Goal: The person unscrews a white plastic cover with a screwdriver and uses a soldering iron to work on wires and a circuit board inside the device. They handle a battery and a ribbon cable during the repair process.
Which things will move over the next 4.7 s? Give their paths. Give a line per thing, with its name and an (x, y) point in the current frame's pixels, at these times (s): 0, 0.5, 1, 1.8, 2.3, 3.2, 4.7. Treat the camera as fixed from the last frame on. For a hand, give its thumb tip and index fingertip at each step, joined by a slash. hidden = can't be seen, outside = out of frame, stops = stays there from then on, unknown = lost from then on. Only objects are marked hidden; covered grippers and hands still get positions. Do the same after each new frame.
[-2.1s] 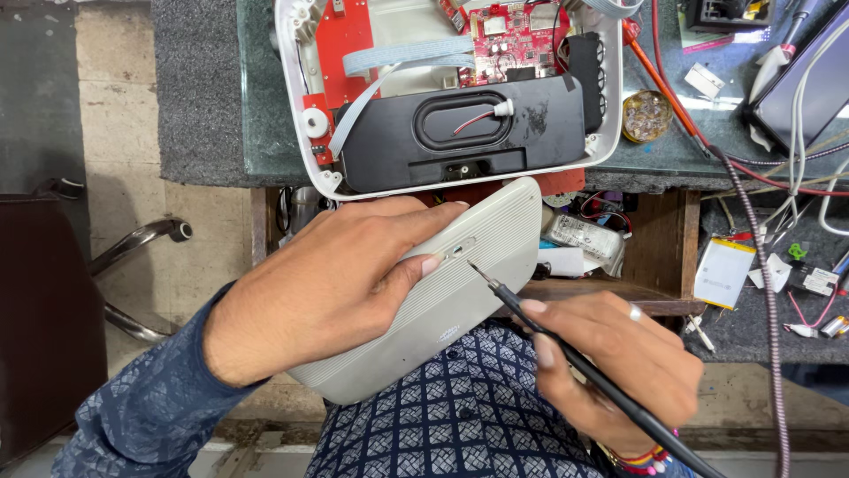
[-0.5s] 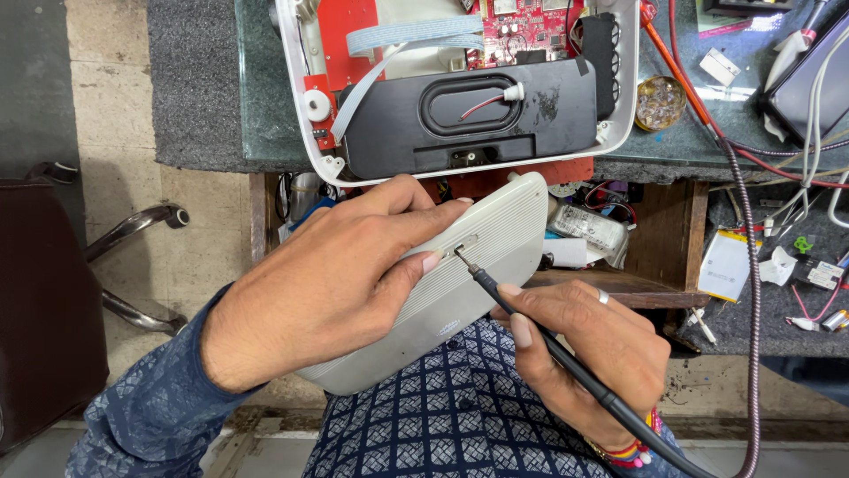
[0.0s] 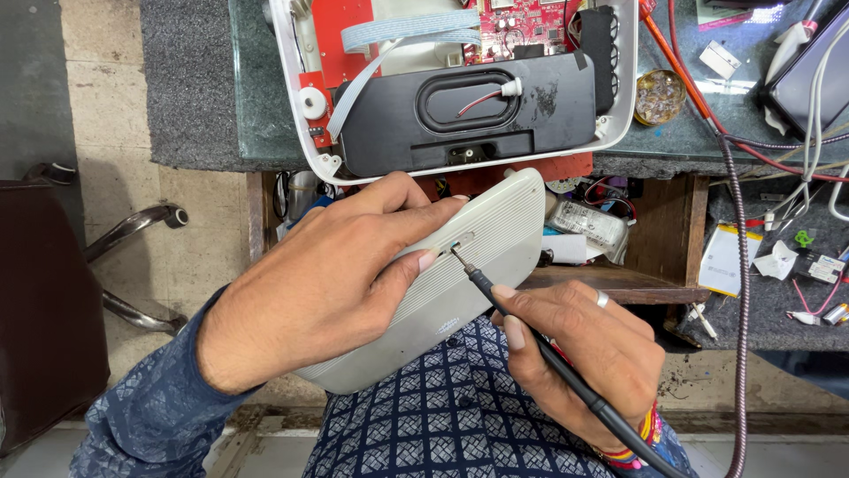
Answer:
black soldering iron: (564, 369) (561, 368) (562, 367) (564, 362) (564, 364) (553, 369) (520, 388)
right hand: (507, 308)/(507, 285) (511, 299)/(505, 273) (507, 303)/(511, 287) (511, 301)/(508, 282) (506, 299)/(503, 276) (498, 305)/(494, 282) (482, 314)/(479, 286)

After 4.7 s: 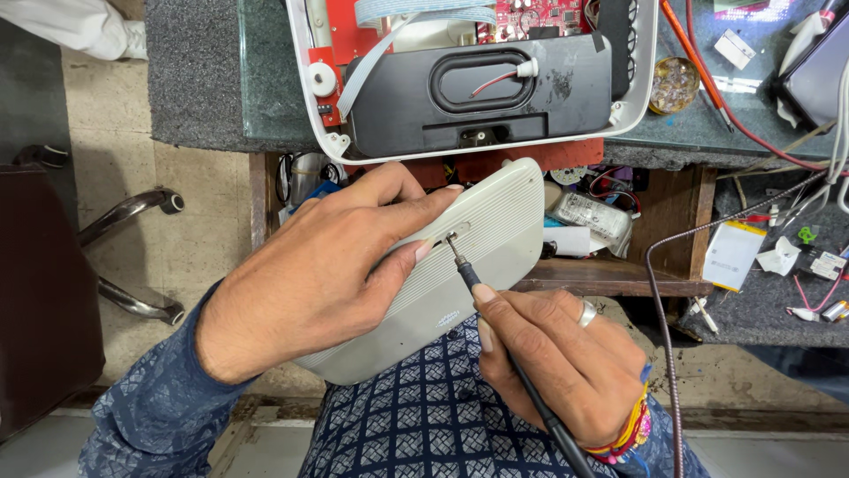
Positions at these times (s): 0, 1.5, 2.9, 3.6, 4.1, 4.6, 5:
white plastic cover with blue battery: (418, 279) (457, 286) (449, 284) (424, 276) (408, 273) (395, 279) (395, 279)
black soldering iron: (531, 385) (744, 413) (734, 384) outside hidden hidden hidden
small white connector with red and white wires: (525, 69) (525, 69) (525, 69) (525, 69) (525, 69) (531, 214) (466, 257)
left hand: (413, 252)/(465, 184) (428, 254)/(460, 198) (429, 244)/(465, 194) (411, 247)/(453, 182) (400, 241)/(438, 184) stops
right hand: (492, 309)/(490, 281) (536, 320)/(548, 281) (606, 328)/(612, 294) outside (601, 95)/(576, 48) (535, 226)/(532, 200) (463, 289)/(459, 257)

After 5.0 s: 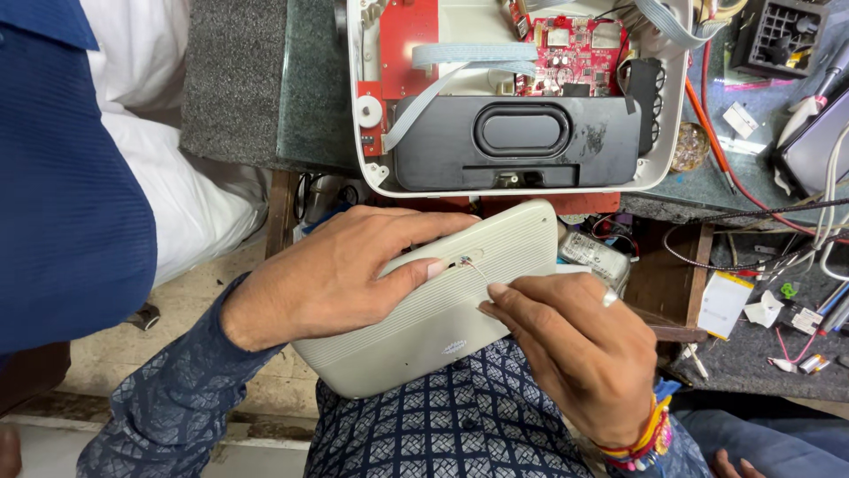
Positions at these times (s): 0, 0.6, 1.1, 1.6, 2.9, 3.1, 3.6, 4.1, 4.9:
white plastic cover with blue battery: (427, 301) (430, 308) (438, 342) (465, 333) (479, 56) (476, 56) (469, 83) outside outside
small white connector with red and white wires: (488, 283) (477, 279) (492, 310) hidden (550, 134) (545, 137) (565, 144) outside (581, 99)
left hand: (433, 265)/(472, 214) (441, 279)/(465, 238) (451, 322)/(466, 271) (471, 337)/(471, 286) (385, 41)/outside (390, 36)/outside (376, 28)/outside outside outside
right hand: (495, 316)/(497, 286) (495, 296)/(488, 273) (498, 320)/(503, 273) (503, 328)/(505, 292) (572, 195)/(597, 166) (592, 159)/(598, 144) (608, 140)/(620, 127) outside (635, 130)/(622, 105)

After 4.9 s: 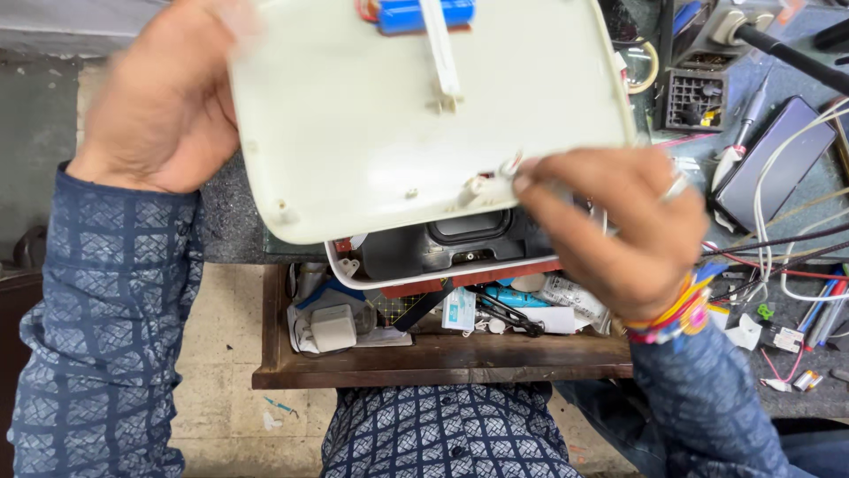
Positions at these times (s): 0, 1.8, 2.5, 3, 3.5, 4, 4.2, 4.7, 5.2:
white plastic cover with blue battery: (431, 86) (401, 145) (408, 167) stops
black soldering iron: (796, 58) hidden (572, 313) (565, 314) (554, 320) stops
small white connector with red and white wires: (511, 169) (422, 237) (412, 259) stops
left hand: (246, 23)/(276, 9) (406, 263)/(408, 241) (406, 278)/(402, 262) (406, 284)/(405, 269) stops
right hand: (552, 202)/(533, 187) (733, 206)/(746, 191) (501, 285)/(502, 259) (495, 294)/(493, 264) (488, 303)/(488, 271) (491, 301)/(486, 271) (490, 302)/(485, 272) stops

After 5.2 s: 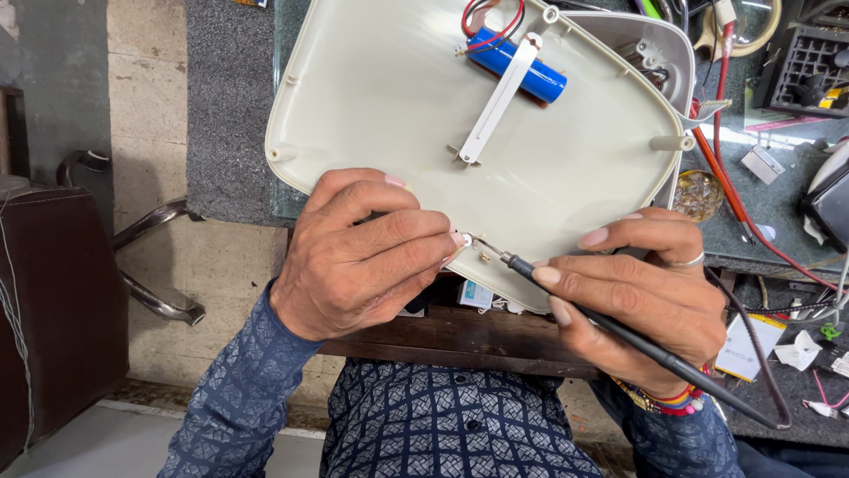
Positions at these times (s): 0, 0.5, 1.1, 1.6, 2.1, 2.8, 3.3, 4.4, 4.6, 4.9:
white plastic cover with blue battery: (475, 134) (480, 136) (479, 136) (478, 136) (478, 137) (479, 139) (480, 141) (445, 121) (438, 127) (437, 127)
black soldering iron: (629, 336) (630, 339) (621, 337) (620, 335) (623, 337) (629, 340) (624, 339) (639, 252) (621, 254) (611, 260)
small white connector with red and white wires: (466, 239) (466, 242) (466, 242) (466, 241) (465, 243) (467, 245) (468, 246) (418, 218) (414, 224) (413, 222)
left hand: (453, 260)/(455, 246) (454, 261)/(456, 249) (455, 260)/(457, 248) (454, 259)/(455, 248) (453, 260)/(454, 251) (453, 262)/(456, 251) (454, 262)/(456, 250) (407, 227)/(395, 235) (404, 229)/(398, 230) (400, 228)/(394, 228)
right hand: (548, 294)/(548, 267) (551, 294)/(549, 268) (548, 295)/(544, 269) (548, 294)/(545, 269) (549, 295)/(545, 273) (550, 295)/(548, 275) (550, 296)/(545, 274) (529, 247)/(528, 206) (517, 246)/(509, 214) (506, 262)/(497, 232)

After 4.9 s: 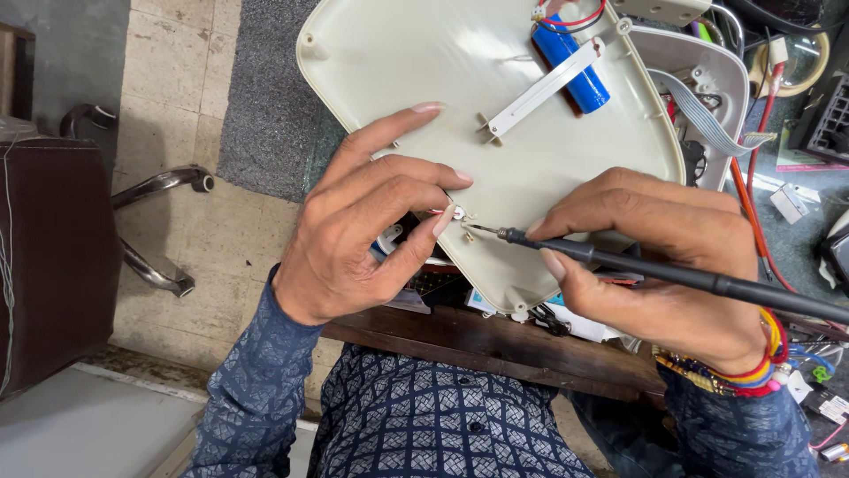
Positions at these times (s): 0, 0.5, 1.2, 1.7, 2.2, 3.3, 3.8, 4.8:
black soldering iron: (663, 272) (659, 263) (570, 356) (564, 349) (546, 355) (546, 351) (548, 363) (537, 361)
small white connector with red and white wires: (458, 214) (457, 214) (493, 209) stops
left hand: (443, 218)/(439, 217) (442, 218)/(440, 218) (482, 217)/(474, 217) (493, 223)/(488, 215) stops
right hand: (552, 263)/(547, 232) (547, 246)/(542, 219) (538, 304)/(572, 299) (526, 280)/(550, 276) (519, 286)/(540, 280) (518, 285)/(532, 275) (521, 290)/(536, 279) (514, 295)/(525, 286)

